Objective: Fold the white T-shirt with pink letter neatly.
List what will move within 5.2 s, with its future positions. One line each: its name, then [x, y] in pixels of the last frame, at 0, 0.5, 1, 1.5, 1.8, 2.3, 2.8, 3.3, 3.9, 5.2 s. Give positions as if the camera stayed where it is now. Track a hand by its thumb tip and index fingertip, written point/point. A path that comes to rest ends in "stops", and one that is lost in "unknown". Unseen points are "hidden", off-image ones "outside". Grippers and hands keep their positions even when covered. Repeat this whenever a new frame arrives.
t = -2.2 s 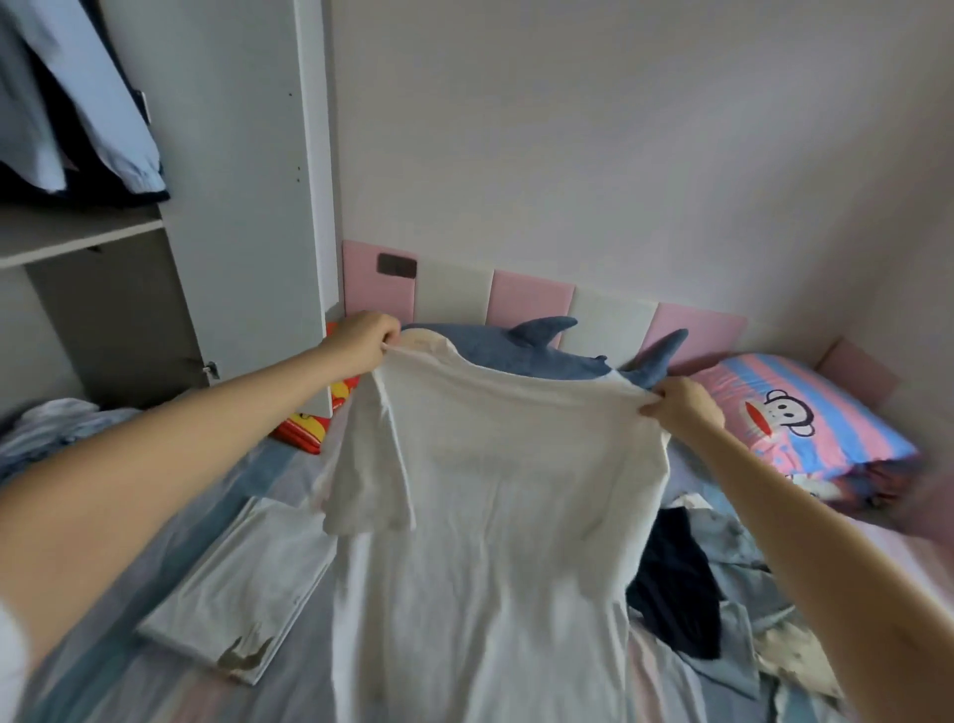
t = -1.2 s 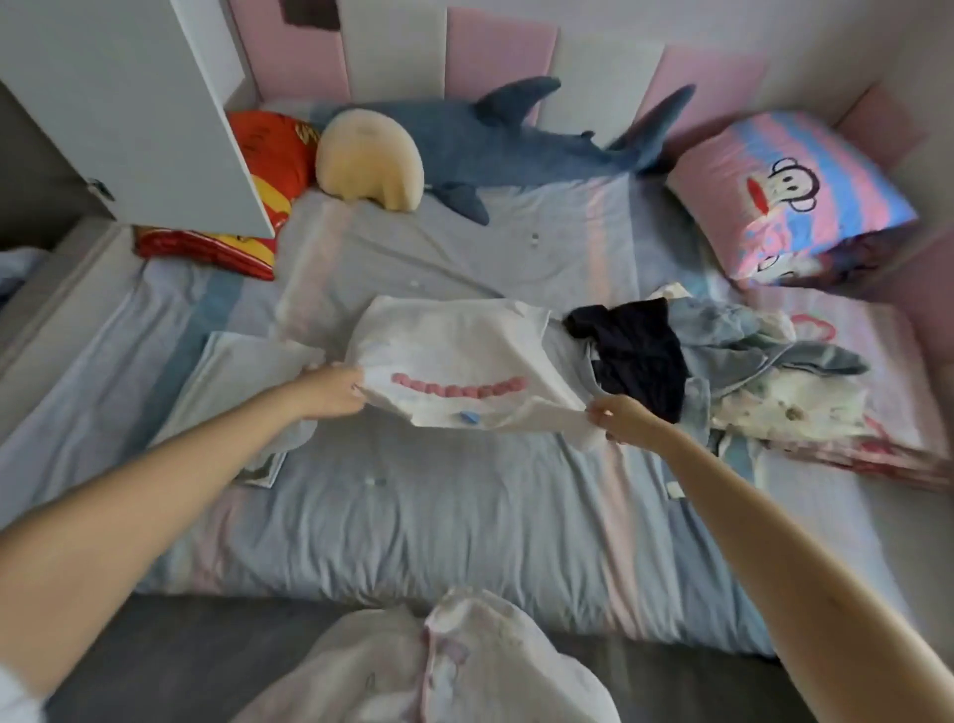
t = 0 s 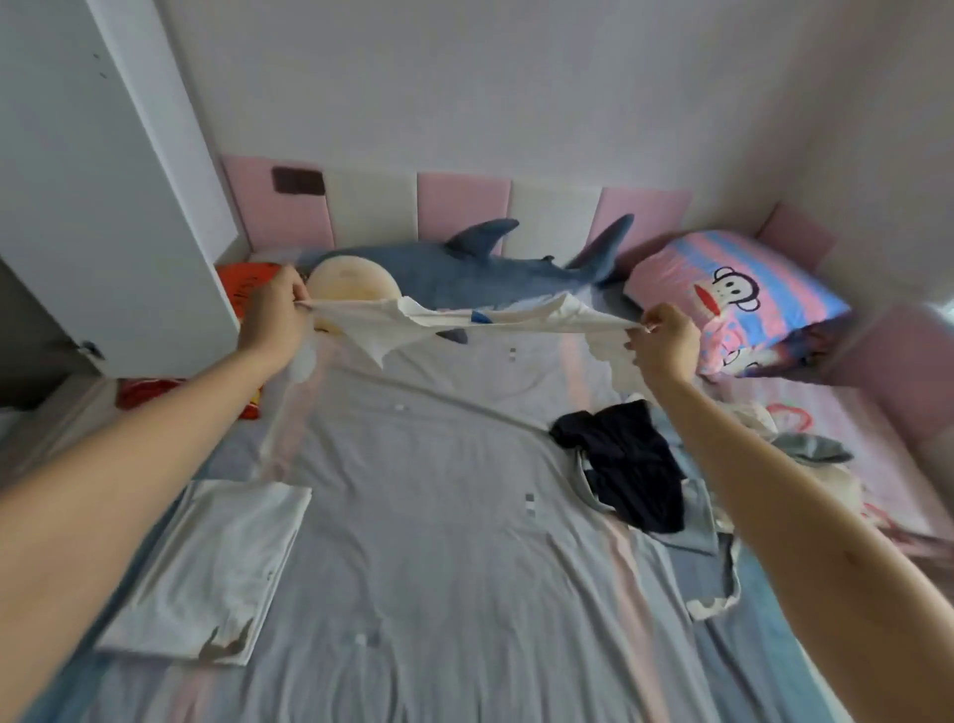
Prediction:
white T-shirt with pink letters: [477, 319] [435, 494] [438, 587] [440, 559] [437, 557] [445, 523] [447, 525] [451, 510] [449, 525] [440, 526]
left hand: [294, 299]/[303, 293] [311, 607]/[321, 602] outside [417, 659]/[422, 619] [432, 528]/[428, 499] [442, 457]/[431, 434] [440, 457]/[431, 434] [439, 456]/[431, 434] [439, 456]/[430, 434] [333, 436]/[331, 436]
right hand: [642, 330]/[641, 321] [569, 584]/[558, 582] outside [477, 649]/[472, 617] [469, 517]/[471, 493] [480, 439]/[487, 420] [540, 427]/[537, 433] [523, 441]/[519, 443] [539, 428]/[534, 426] [433, 474]/[438, 454]

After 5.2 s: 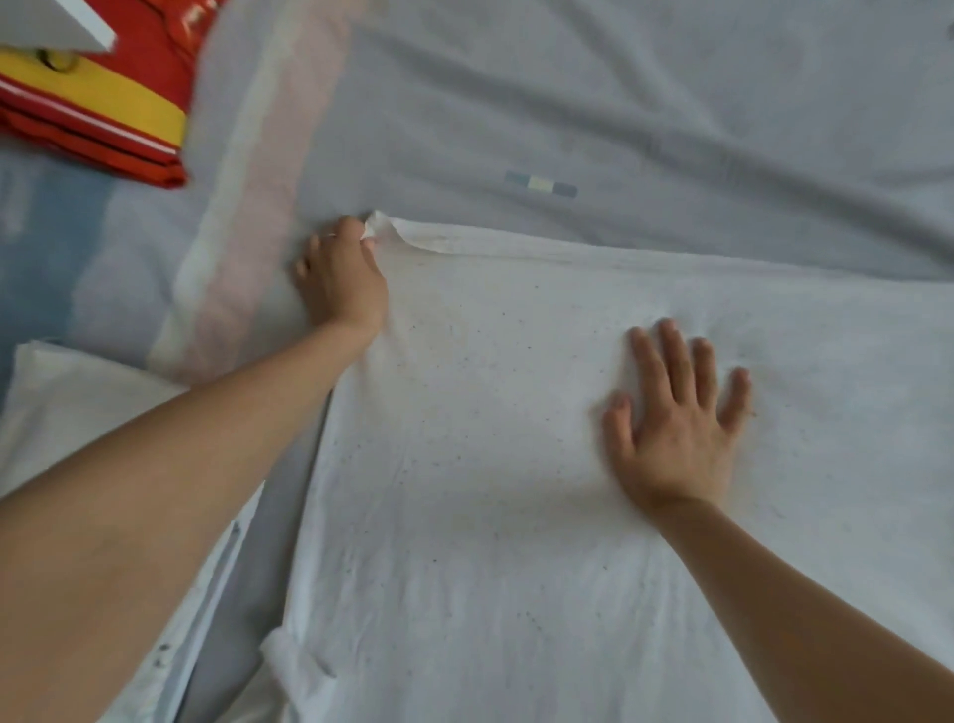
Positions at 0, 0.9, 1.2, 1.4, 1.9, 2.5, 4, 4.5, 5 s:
white T-shirt with pink letters: [611, 522] [624, 699] outside outside outside outside [615, 641] [616, 705] hidden
left hand: [354, 239]/[353, 236] outside outside outside outside outside [532, 319]/[529, 310] [520, 363]/[496, 358] unknown
right hand: [621, 400]/[640, 336] outside outside outside outside outside [787, 342]/[789, 331] [929, 418]/[916, 424] unknown

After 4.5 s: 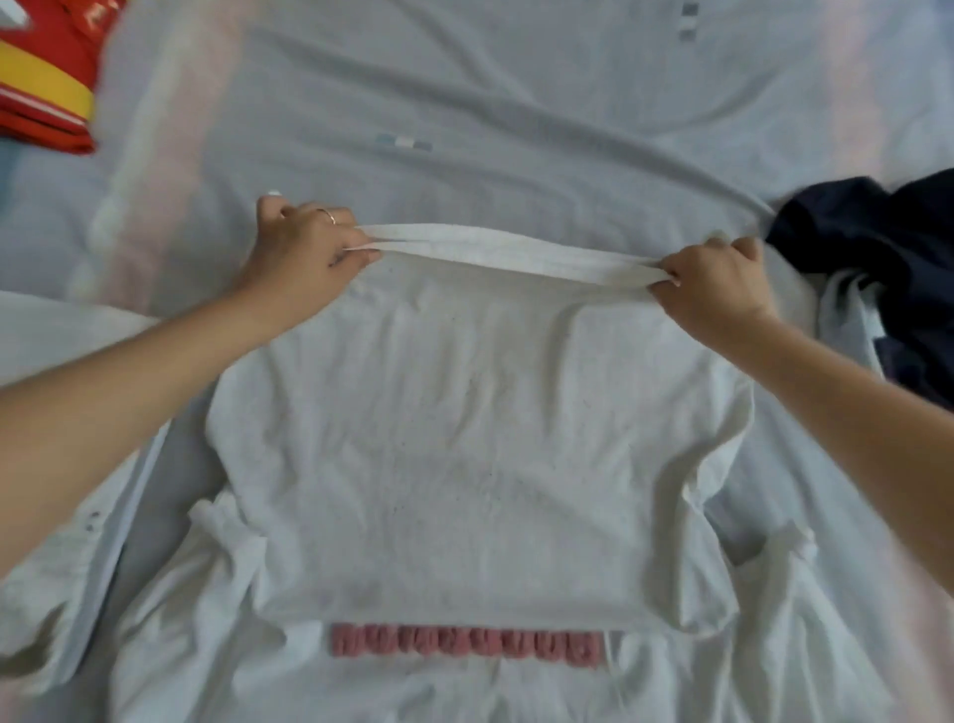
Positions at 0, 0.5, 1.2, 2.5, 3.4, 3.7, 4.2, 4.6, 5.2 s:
white T-shirt with pink letters: [477, 507] outside outside [491, 418] [476, 412] [477, 426] [485, 435] [482, 457] [474, 510]
left hand: [374, 243]/[363, 252] outside unknown
right hand: [657, 268]/[661, 282] outside unknown

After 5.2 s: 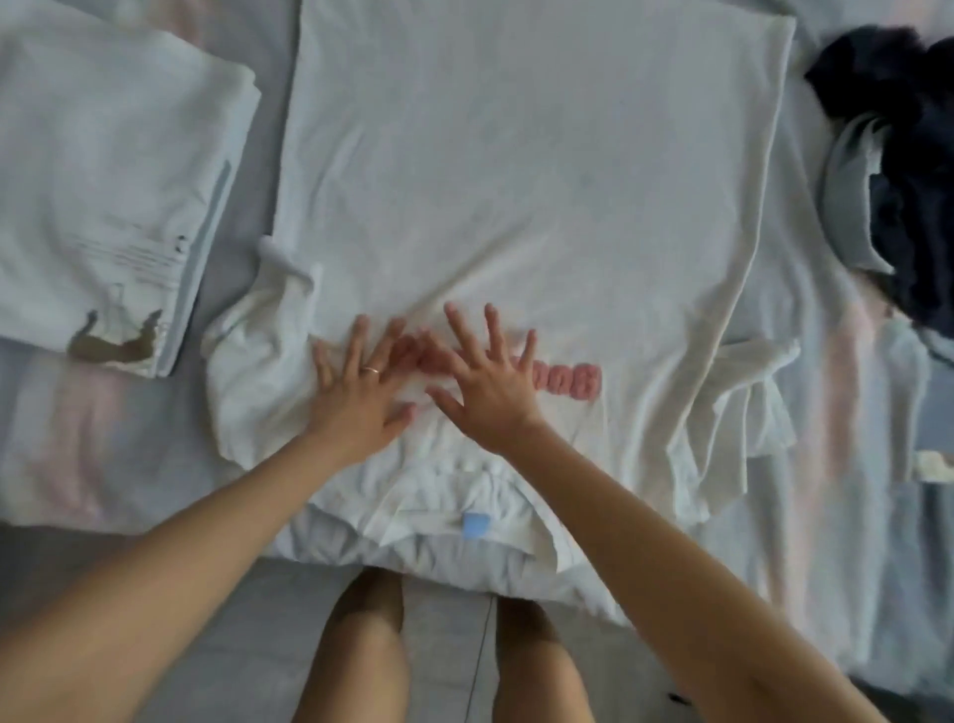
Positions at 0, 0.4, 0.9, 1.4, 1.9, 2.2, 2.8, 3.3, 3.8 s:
white T-shirt with pink letters: [507, 283] [509, 294] [510, 289] [504, 305] [487, 334] [487, 334] [531, 346] [555, 349] [502, 343]
left hand: [415, 404]/[416, 339] [274, 517]/[300, 455] [214, 494]/[236, 476] [266, 368]/[211, 341] [336, 440]/[333, 375] [344, 487]/[332, 424] [608, 417]/[597, 363] [727, 473]/[722, 458] [611, 463]/[592, 441]
right hand: [444, 384]/[444, 322] [561, 527]/[556, 486] [582, 514]/[570, 492] [339, 470]/[356, 403] [482, 450]/[499, 394] [708, 545]/[742, 510] [800, 434]/[792, 442] [795, 470]/[809, 438] [671, 368]/[662, 337]

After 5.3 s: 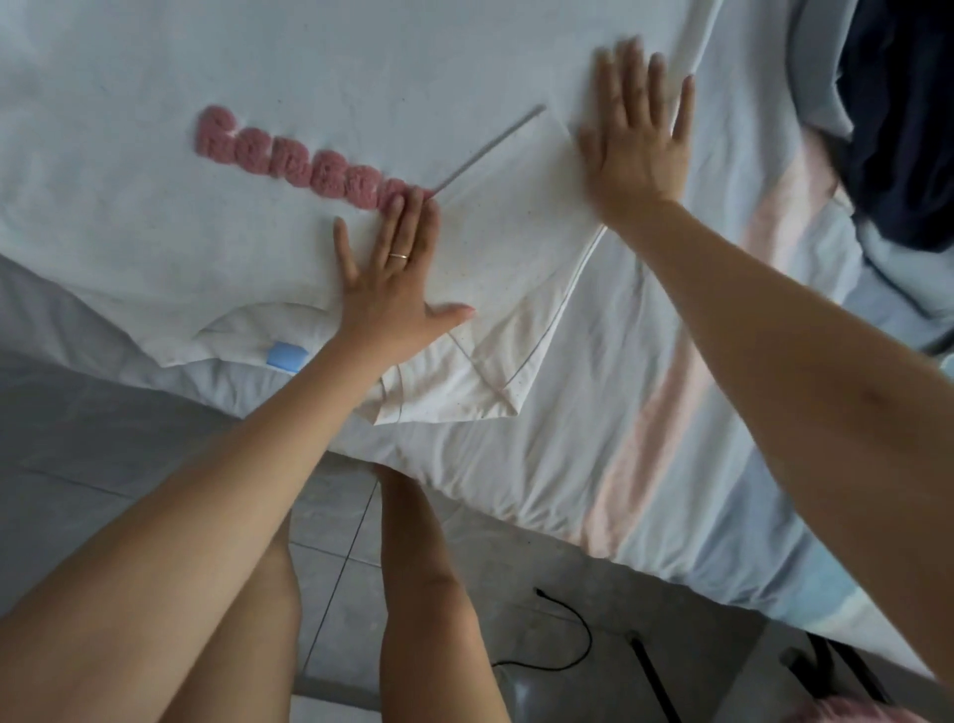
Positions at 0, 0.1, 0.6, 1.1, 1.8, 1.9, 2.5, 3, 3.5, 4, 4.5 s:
white T-shirt with pink letters: [343, 149] [343, 149] [343, 149] [343, 149] [274, 20] [352, 75] [396, 121] [395, 119] [392, 120] [378, 134] [378, 134]
left hand: [468, 303]/[421, 200] [492, 308]/[447, 208] [493, 375]/[472, 255] [80, 188]/[6, 124] outside [4, 156]/[6, 125] [148, 34]/outside outside outside [122, 120]/[126, 17] [39, 265]/[110, 213]
right hand: [586, 123]/[612, 50] [554, 153]/[578, 73] [511, 355]/[516, 302] [376, 330]/[393, 278] [96, 81]/[71, 70] [202, 117]/[153, 91] [182, 208]/[209, 214] [232, 180]/[244, 187] [267, 203]/[285, 191] [196, 180]/[253, 118] [349, 410]/[354, 334]

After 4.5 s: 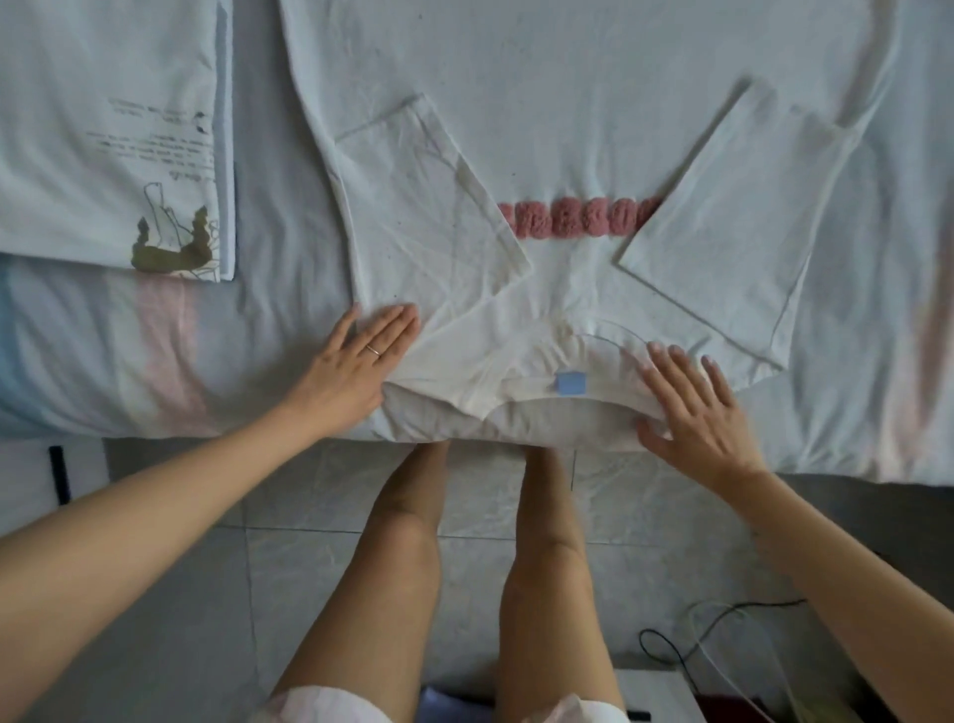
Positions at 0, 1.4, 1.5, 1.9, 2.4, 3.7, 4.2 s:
white T-shirt with pink letters: [581, 171] [585, 249] [585, 215] [575, 150] [568, 142] [577, 111] [576, 113]
left hand: [373, 373]/[412, 316] [373, 378]/[404, 372] [371, 267]/[398, 256] [374, 22]/[371, 6] outside [485, 200]/[476, 131] [331, 263]/[296, 261]
right hand: [639, 414]/[638, 348] [794, 399]/[793, 401] [830, 303]/[817, 299] outside/[824, 6] outside [663, 221]/[683, 160] [815, 286]/[807, 291]

